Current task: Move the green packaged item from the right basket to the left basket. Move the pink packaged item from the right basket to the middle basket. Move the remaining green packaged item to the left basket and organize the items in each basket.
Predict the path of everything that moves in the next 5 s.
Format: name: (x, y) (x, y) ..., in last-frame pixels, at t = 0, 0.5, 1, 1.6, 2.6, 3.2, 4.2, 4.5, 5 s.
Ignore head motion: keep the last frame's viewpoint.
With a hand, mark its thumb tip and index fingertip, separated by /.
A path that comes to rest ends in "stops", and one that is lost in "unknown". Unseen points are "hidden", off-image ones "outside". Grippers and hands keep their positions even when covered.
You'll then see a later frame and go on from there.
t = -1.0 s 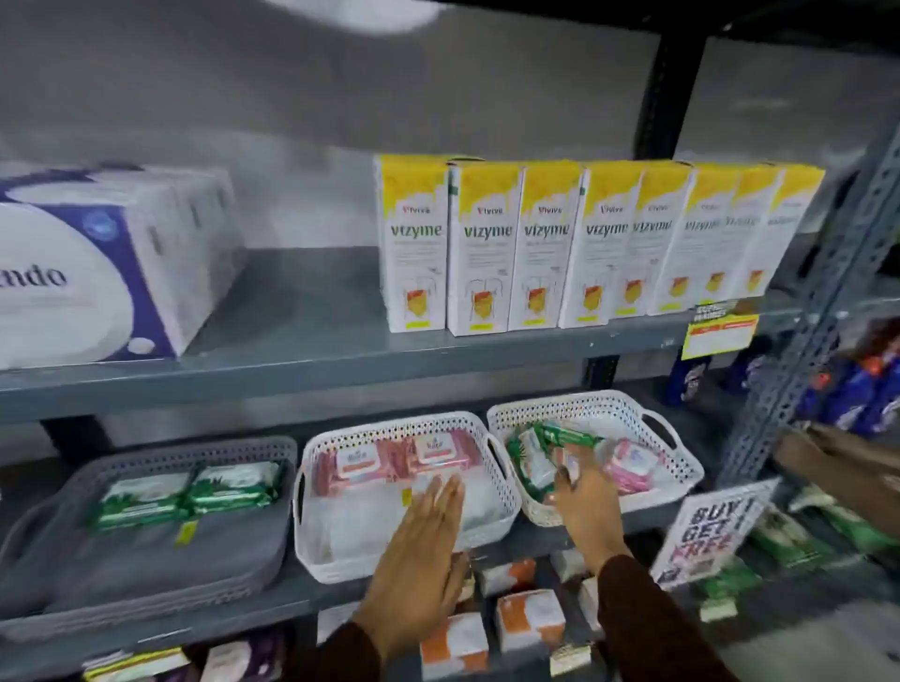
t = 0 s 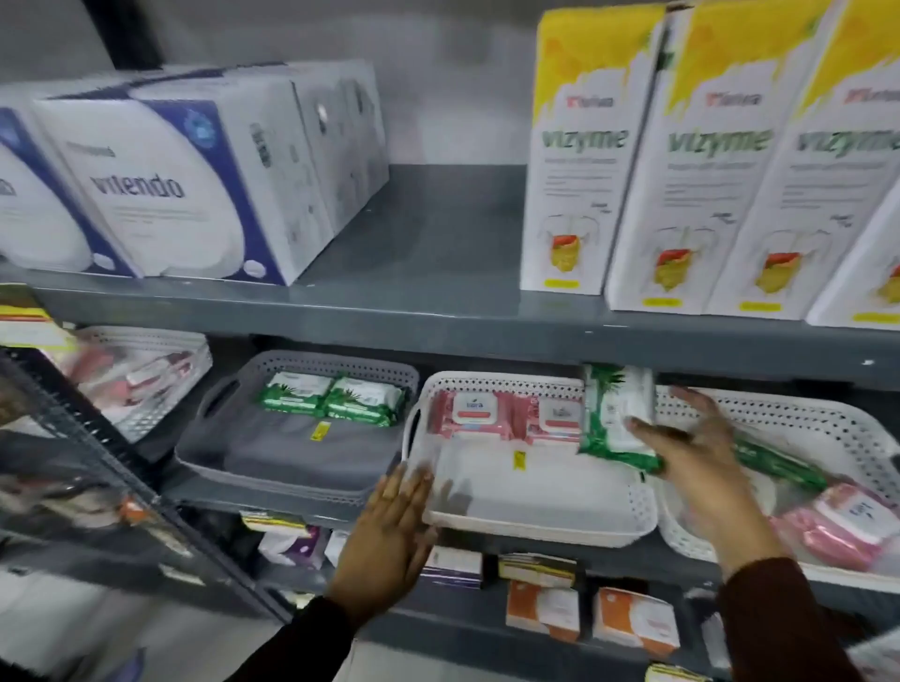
green wipes pack: (619, 415) (343, 418) stops
green wipes pack: (778, 461) (778, 461) (778, 461) (778, 461) (778, 461) (778, 461) (720, 445) (701, 464) (628, 403)
pink Kara wipes pack: hidden (703, 496) (703, 496) (728, 497) (571, 477) stops
pink Kara wipes pack: (848, 523) (848, 523) (848, 523) (848, 523) (848, 523) (739, 426) (488, 466) stops
left hand: (434, 527)/(429, 475) (278, 507)/(286, 475) (397, 507)/(400, 461) (584, 551)/(584, 506) (597, 550)/(583, 497) (529, 533)/(521, 486) (580, 545)/(571, 503) (580, 548)/(575, 504) (384, 504)/(374, 466)
right hand: (623, 428)/(658, 393) (335, 437)/(329, 424) (449, 425)/(435, 399) (705, 480)/(772, 480) (711, 451)/(722, 450) (711, 443)/(715, 411) (712, 476)/(736, 432) (711, 503)/(727, 483) (604, 423)/(631, 418)

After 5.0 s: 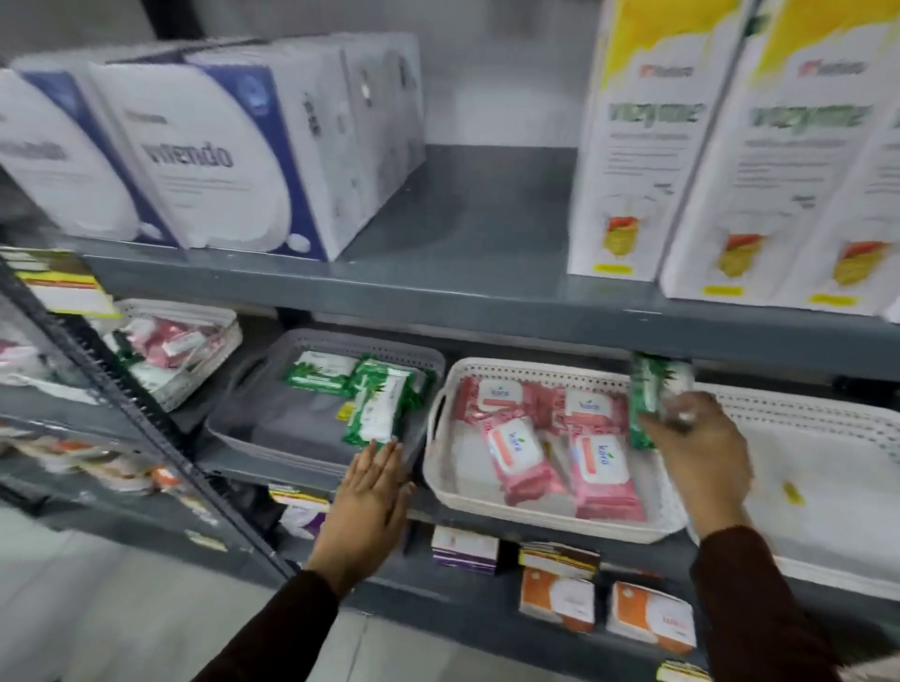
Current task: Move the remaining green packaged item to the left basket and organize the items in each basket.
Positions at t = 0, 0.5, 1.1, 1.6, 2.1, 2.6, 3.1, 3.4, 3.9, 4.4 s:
green wipes pack: (380, 405) (380, 405) (380, 405) (380, 405) (380, 405) (380, 405) (364, 396) (349, 423) (333, 414) (332, 411)
green wipes pack: (661, 397) (306, 381) (304, 388) (304, 388) (304, 388) (304, 388) (309, 392) (296, 417) (295, 404) (269, 397)
pink Kara wipes pack: (605, 474) (605, 474) (605, 474) (589, 466) (573, 457) stops
pink Kara wipes pack: (517, 454) (517, 454) (501, 441) (521, 474) (497, 447) (490, 445) stops
left hand: (410, 484)/(401, 447) (279, 482)/(287, 445) (380, 456)/(394, 428) (490, 462)/(526, 438) (487, 451)/(494, 422) (415, 399)/(429, 384) (308, 399)/(314, 374) (295, 411)/(293, 395) (306, 382)/(309, 354) (408, 408)/(417, 376)
right hand: (637, 415)/(666, 412) (304, 414)/(315, 396) (469, 424)/(473, 411) (564, 471)/(588, 435) (598, 474)/(569, 433) (554, 448)/(540, 423) (330, 411)/(374, 378) (372, 435)/(351, 400) (339, 398)/(358, 370) (450, 385)/(468, 359)

